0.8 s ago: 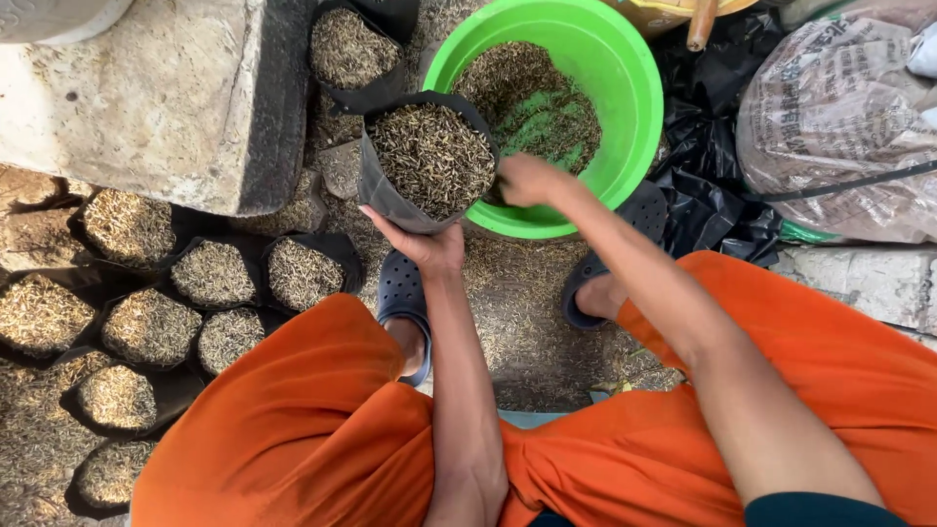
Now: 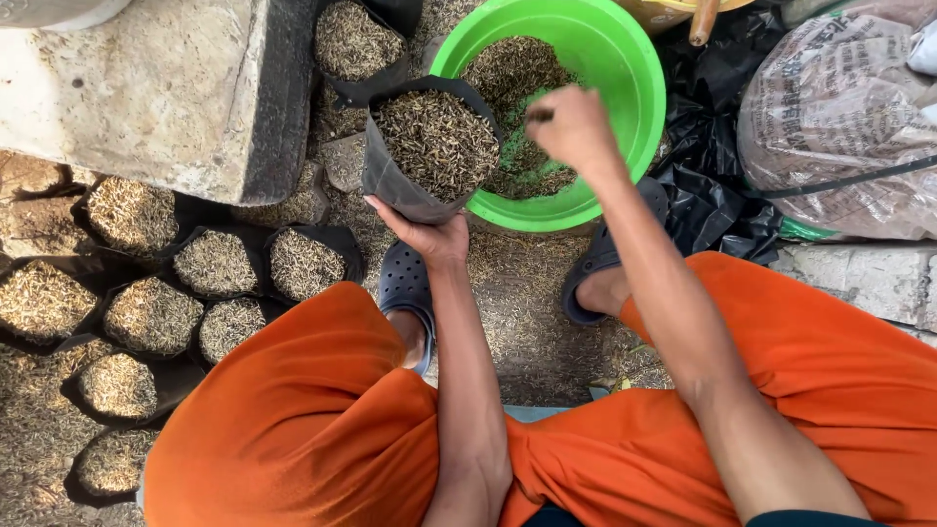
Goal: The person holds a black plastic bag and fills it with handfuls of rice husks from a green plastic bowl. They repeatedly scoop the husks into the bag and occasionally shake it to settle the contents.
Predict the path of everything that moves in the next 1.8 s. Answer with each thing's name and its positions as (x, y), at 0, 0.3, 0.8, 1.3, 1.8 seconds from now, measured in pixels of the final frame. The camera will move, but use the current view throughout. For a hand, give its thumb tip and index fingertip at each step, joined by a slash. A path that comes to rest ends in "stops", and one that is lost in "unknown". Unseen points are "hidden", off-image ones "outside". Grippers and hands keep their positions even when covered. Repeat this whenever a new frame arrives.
black plastic bag of rice husks: (430, 149) (427, 152) (401, 153) (398, 161) (418, 91)
handful of rice husks: (540, 116) (446, 97) hidden hidden hidden
left hand: (370, 209)/(387, 183) (369, 206)/(390, 172) (364, 206)/(386, 167) (359, 210)/(376, 169) (369, 146)/(403, 138)
right hand: (532, 131)/(526, 118) (469, 97)/(455, 58) (418, 154)/(392, 110) (404, 166)/(389, 113) (471, 20)/(474, 29)

